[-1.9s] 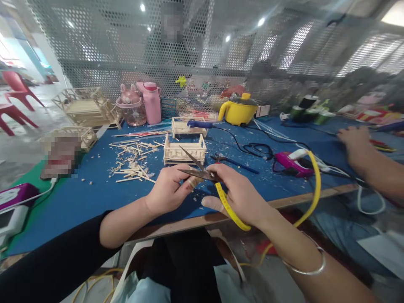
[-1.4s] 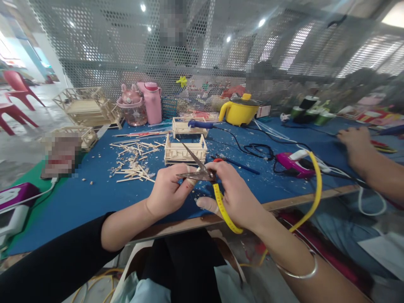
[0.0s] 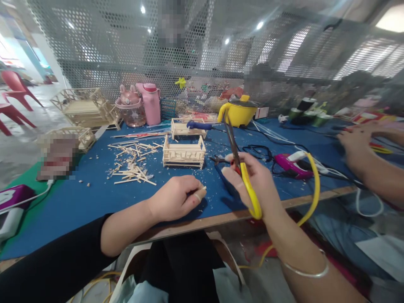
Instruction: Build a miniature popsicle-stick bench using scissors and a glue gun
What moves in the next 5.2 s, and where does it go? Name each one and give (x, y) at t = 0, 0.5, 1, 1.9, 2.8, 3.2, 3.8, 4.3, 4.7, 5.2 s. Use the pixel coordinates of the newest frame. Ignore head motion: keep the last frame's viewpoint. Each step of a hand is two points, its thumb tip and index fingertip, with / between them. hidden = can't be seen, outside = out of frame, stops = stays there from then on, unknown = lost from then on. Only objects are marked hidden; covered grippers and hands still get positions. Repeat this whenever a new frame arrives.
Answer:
scissors with yellow and red handles: (241, 165) (238, 152) (243, 156) (243, 156) (243, 156) (243, 156) (243, 156) (243, 156) (242, 156) (246, 151)
small wooden stick piece: (205, 188) (203, 184) (202, 180) (199, 152) (202, 152) (201, 153) (208, 150) (209, 166) (187, 150) (185, 150)
left hand: (204, 190)/(201, 198) (197, 180)/(192, 191) (203, 182)/(193, 195) (192, 157)/(205, 133) (196, 154)/(204, 136) (196, 153)/(204, 137) (193, 138)/(198, 126) (212, 166)/(211, 168) (187, 148)/(189, 160) (186, 148)/(186, 161)
right hand: (224, 166)/(230, 159) (228, 153)/(223, 147) (209, 182)/(204, 187) (201, 155)/(205, 158) (206, 156)/(205, 155) (205, 157)/(204, 155) (211, 153)/(210, 153) (208, 164)/(212, 176) (249, 162)/(245, 157) (230, 163)/(232, 146)

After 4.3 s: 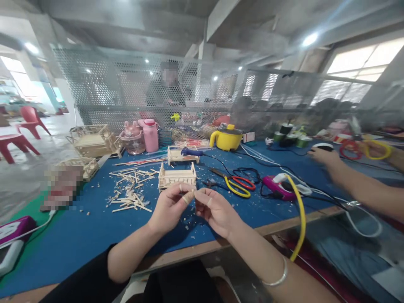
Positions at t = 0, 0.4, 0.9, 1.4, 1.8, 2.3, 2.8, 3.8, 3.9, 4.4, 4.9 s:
scissors with yellow and red handles: (232, 180) (229, 179) (226, 177) (185, 197) (187, 202) (198, 180) (201, 179) (188, 198) (189, 199) stops
small wooden stick piece: (194, 192) (176, 179) (174, 179) (175, 182) (176, 184) (178, 187) (184, 186) (178, 192) (178, 191) stops
left hand: (195, 193)/(196, 193) (176, 177)/(179, 187) (174, 178)/(176, 188) (175, 183)/(179, 187) (174, 188)/(178, 192) (179, 190)/(180, 192) (184, 186)/(185, 198) (180, 187)/(181, 190) (179, 188)/(181, 193) stops
right hand: (193, 191)/(197, 201) (236, 185)/(232, 180) (214, 188)/(216, 173) (176, 206)/(180, 185) (176, 206)/(178, 189) (177, 185)/(187, 176) (184, 186)/(187, 173) (172, 212)/(183, 185) (172, 214)/(184, 185) (178, 212)/(184, 190) (176, 215)/(183, 188)

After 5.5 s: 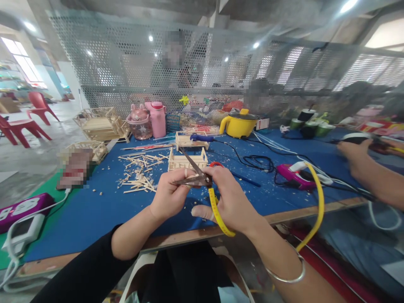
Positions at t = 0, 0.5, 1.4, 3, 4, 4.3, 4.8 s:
scissors with yellow and red handles: (210, 187) (215, 187) (213, 188) hidden (250, 174) stops
small wooden stick piece: (195, 175) (197, 178) hidden hidden (206, 170) (203, 166) (201, 165)
left hand: (197, 177)/(200, 187) (199, 177)/(198, 190) (198, 180)/(203, 180) (197, 175)/(196, 182) (205, 169)/(199, 181) (190, 150)/(195, 139) (196, 167)/(210, 147)
right hand: (191, 210)/(200, 173) (199, 201)/(204, 184) (192, 211)/(203, 177) unknown

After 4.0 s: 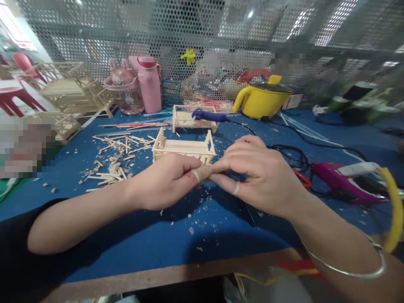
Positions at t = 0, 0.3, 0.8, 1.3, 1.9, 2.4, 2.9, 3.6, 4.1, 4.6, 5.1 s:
scissors with yellow and red handles: (302, 179) (302, 179) (302, 179) (302, 179) (302, 179) (302, 179) (302, 179) (332, 179) (237, 258) hidden hidden
small wooden stick piece: (210, 172) (206, 162) (202, 159) (203, 159) (204, 159) (211, 156) (213, 211) (206, 201) (183, 176) hidden hidden
left hand: (209, 171)/(196, 189) (184, 133)/(196, 114) (195, 161)/(221, 130) (199, 159)/(218, 129) (200, 159)/(219, 130) (191, 134)/(199, 122) (210, 215)/(210, 221) (202, 208)/(197, 215) (178, 182)/(183, 195) (167, 202)/(182, 196) (163, 214)/(180, 214)
right hand: (214, 172)/(211, 175) (210, 163)/(211, 166) (205, 162)/(207, 165) (224, 161)/(217, 146) (209, 164)/(208, 161) (215, 160)/(211, 159) (252, 212)/(243, 191) (292, 184)/(283, 164) (195, 225)/(201, 185) (175, 242)/(190, 191) (166, 266)/(182, 201)

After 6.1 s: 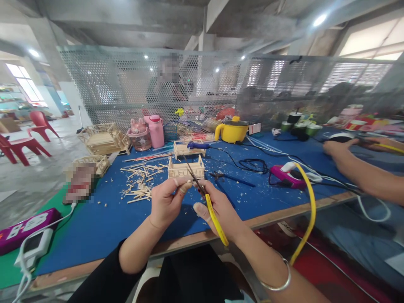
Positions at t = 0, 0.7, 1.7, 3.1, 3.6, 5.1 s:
scissors with yellow and red handles: (207, 196) (206, 196) (211, 179) (208, 184) (204, 192) (210, 171)
left hand: (188, 185)/(191, 182) (184, 187)/(191, 186) (193, 188)/(197, 189) (189, 181)/(191, 180) (188, 185)/(194, 190) (195, 188)/(199, 187)
right hand: (193, 203)/(192, 186) (191, 210)/(196, 183) (196, 185)/(200, 175) (194, 194)/(200, 178) (193, 207)/(197, 181) (196, 182)/(198, 170)

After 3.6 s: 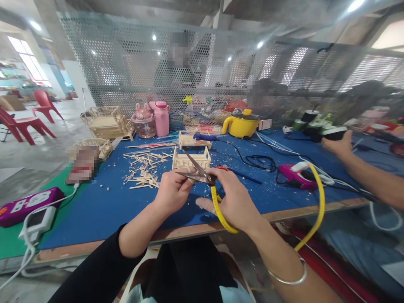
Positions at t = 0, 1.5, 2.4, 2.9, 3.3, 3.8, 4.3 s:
scissors with yellow and red handles: (212, 185) (221, 164) (222, 163) (212, 179) stops
small wooden stick piece: hidden (203, 177) (202, 171) (199, 172) (197, 173) (195, 175) hidden
left hand: (196, 176)/(201, 182) (202, 180)/(206, 179) (202, 171)/(203, 179) (195, 171)/(200, 175) (192, 173)/(196, 174) (194, 175)/(198, 178) (193, 175)/(197, 174)
right hand: (198, 199)/(204, 173) (204, 174)/(207, 162) (204, 175)/(207, 160) (198, 195)/(205, 167) (197, 197)/(203, 169) (201, 193)/(204, 176) (199, 195)/(205, 172)

